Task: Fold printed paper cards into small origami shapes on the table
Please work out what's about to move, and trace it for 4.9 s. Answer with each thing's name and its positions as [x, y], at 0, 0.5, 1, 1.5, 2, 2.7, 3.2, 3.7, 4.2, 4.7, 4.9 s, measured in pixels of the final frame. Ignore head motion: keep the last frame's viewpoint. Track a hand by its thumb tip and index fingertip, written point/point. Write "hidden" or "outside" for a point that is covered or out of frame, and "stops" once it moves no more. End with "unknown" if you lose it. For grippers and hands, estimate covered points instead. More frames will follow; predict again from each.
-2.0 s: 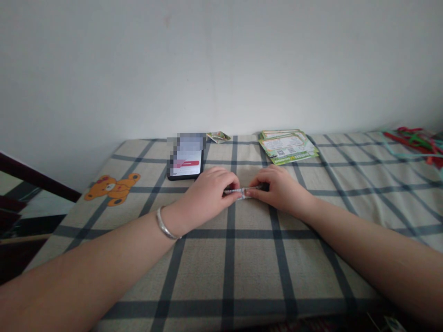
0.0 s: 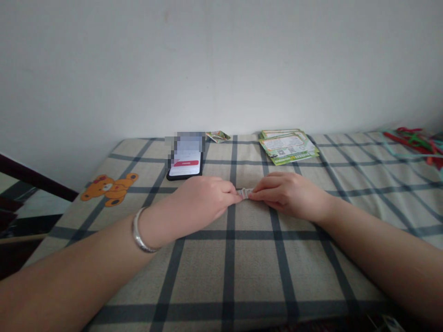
small folded paper origami: [244, 193] [243, 193] [243, 193] [245, 192] [246, 192] [246, 193] [246, 194] [246, 186] [247, 181] stops
left hand: [230, 201]/[241, 201] [226, 202]/[230, 204] [225, 204]/[226, 204] [234, 198]/[231, 194] [237, 200]/[238, 188] [243, 199]/[239, 191] [243, 196]/[238, 197] [235, 188]/[233, 188] [232, 183]/[226, 186] stops
right hand: [262, 200]/[249, 201] [264, 197]/[256, 198] [264, 196]/[258, 198] [258, 193]/[255, 186] [255, 197]/[258, 190] [254, 196]/[253, 193] [250, 198]/[255, 197] [256, 189]/[265, 190] [261, 184]/[266, 183] [264, 187]/[261, 183] [260, 185]/[259, 176]

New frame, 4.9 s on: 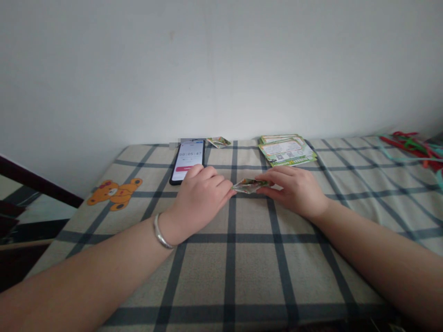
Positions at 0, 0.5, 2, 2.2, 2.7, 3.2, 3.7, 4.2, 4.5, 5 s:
small folded paper origami: [249, 185] [248, 175] [233, 138] stops
green-edged printed paper card: [287, 151] [287, 151] [287, 151] [287, 151] [287, 151] [286, 147] [287, 148] [285, 150] [279, 154] [257, 168]
left hand: [233, 191]/[226, 193] [230, 189]/[227, 184] [234, 198]/[234, 194] [233, 198]/[234, 194] [233, 199]/[233, 196] [234, 201]/[234, 197] [235, 201]/[235, 197] [235, 201]/[236, 196] [235, 199]/[238, 186] [239, 200]/[243, 180]
right hand: [259, 190]/[258, 181] [264, 182]/[264, 184] [247, 137]/[247, 141] [247, 138]/[247, 138] [277, 150]/[276, 144] [275, 168]/[276, 158] [281, 162]/[282, 165] [278, 167]/[282, 170] [275, 171]/[276, 173] [263, 193]/[262, 195]

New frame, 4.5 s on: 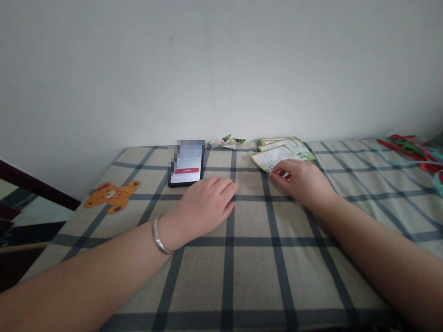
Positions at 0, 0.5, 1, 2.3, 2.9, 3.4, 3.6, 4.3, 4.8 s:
green-edged printed paper card: [276, 159] [255, 173] [245, 198] [249, 199] [251, 199] [250, 199] [249, 198] [248, 199] [247, 201]
left hand: [233, 203]/[236, 190] [237, 204]/[241, 183] [238, 202]/[240, 186] [237, 204]/[248, 193] [241, 207]/[247, 201] [239, 206]/[245, 189] [238, 207]/[243, 183] [237, 206]/[243, 189] [237, 206]/[239, 186]
right hand: [273, 174]/[274, 176] [261, 196]/[260, 199] [271, 215]/[269, 216] [263, 188]/[264, 190] [259, 189]/[254, 181] [256, 192]/[256, 179] [256, 193]/[256, 179] [253, 195]/[256, 178] [252, 198]/[256, 180]

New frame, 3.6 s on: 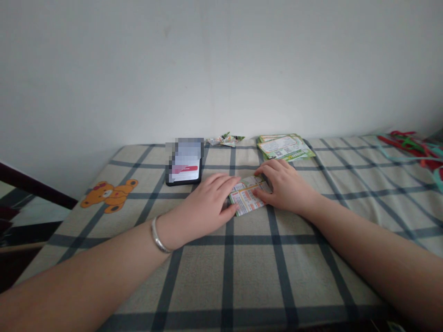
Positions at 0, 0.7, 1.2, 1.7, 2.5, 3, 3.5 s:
left hand: [238, 205]/[242, 181] [236, 204]/[243, 187] [236, 204]/[238, 184] [235, 204]/[234, 189] [233, 200]/[237, 190] [228, 189]/[236, 181] [233, 187]/[236, 182]
right hand: [255, 191]/[255, 176] [252, 193]/[256, 176] [251, 196]/[255, 177] [251, 197]/[259, 187] [254, 192]/[253, 184] stops

